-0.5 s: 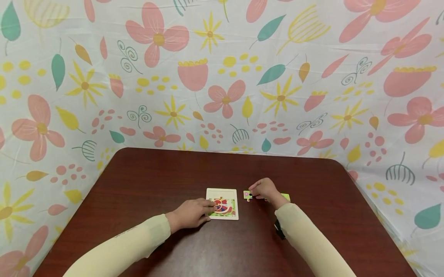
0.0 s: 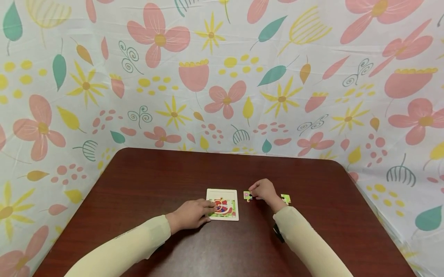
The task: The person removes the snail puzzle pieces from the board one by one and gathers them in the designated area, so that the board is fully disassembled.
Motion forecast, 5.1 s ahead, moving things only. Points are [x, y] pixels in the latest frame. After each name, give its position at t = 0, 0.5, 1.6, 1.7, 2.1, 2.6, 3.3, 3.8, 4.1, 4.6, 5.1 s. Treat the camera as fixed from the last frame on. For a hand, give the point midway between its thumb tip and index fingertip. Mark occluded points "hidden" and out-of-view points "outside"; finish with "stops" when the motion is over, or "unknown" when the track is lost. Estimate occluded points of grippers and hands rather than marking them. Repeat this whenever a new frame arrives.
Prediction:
right hand: [257, 193] [258, 193] [258, 189] [255, 188] [242, 193] [238, 198] [236, 199] [237, 201] stops

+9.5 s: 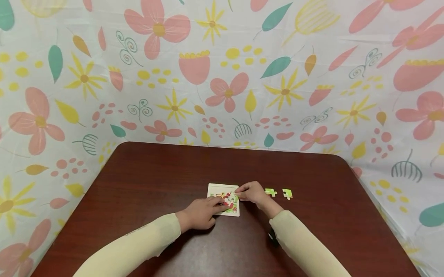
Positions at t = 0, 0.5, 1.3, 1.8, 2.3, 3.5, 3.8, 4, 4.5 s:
green and white edge puzzle piece with red tab: [233, 198] [234, 196] [256, 205] [282, 212] [290, 214] stops
right hand: [243, 194] [245, 193] [267, 201] [291, 209] [300, 209] [299, 207] [299, 208] [299, 208] [298, 204]

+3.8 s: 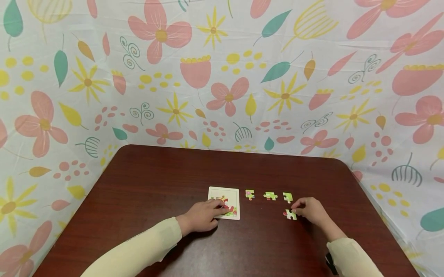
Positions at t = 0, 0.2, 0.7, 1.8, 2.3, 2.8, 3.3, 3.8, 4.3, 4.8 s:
right hand: [300, 211] [300, 211] [298, 207] [234, 196] stops

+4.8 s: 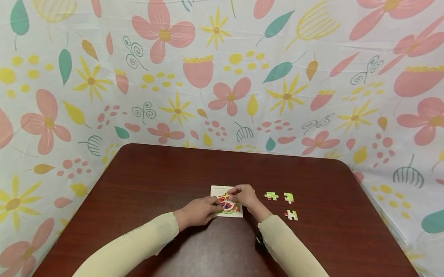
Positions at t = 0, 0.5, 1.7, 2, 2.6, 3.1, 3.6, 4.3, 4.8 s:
multicolored snail shell center puzzle piece: [226, 199] [226, 197] [261, 205] [270, 206] [273, 209] stops
right hand: [236, 196] [236, 194] [271, 203] [280, 204] [283, 207] stops

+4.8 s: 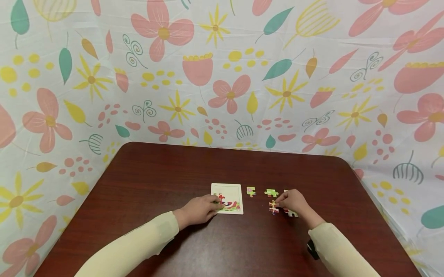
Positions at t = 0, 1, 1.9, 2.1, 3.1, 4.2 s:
right hand: [284, 204] [259, 193] [235, 193] [232, 193] [227, 194] [228, 196]

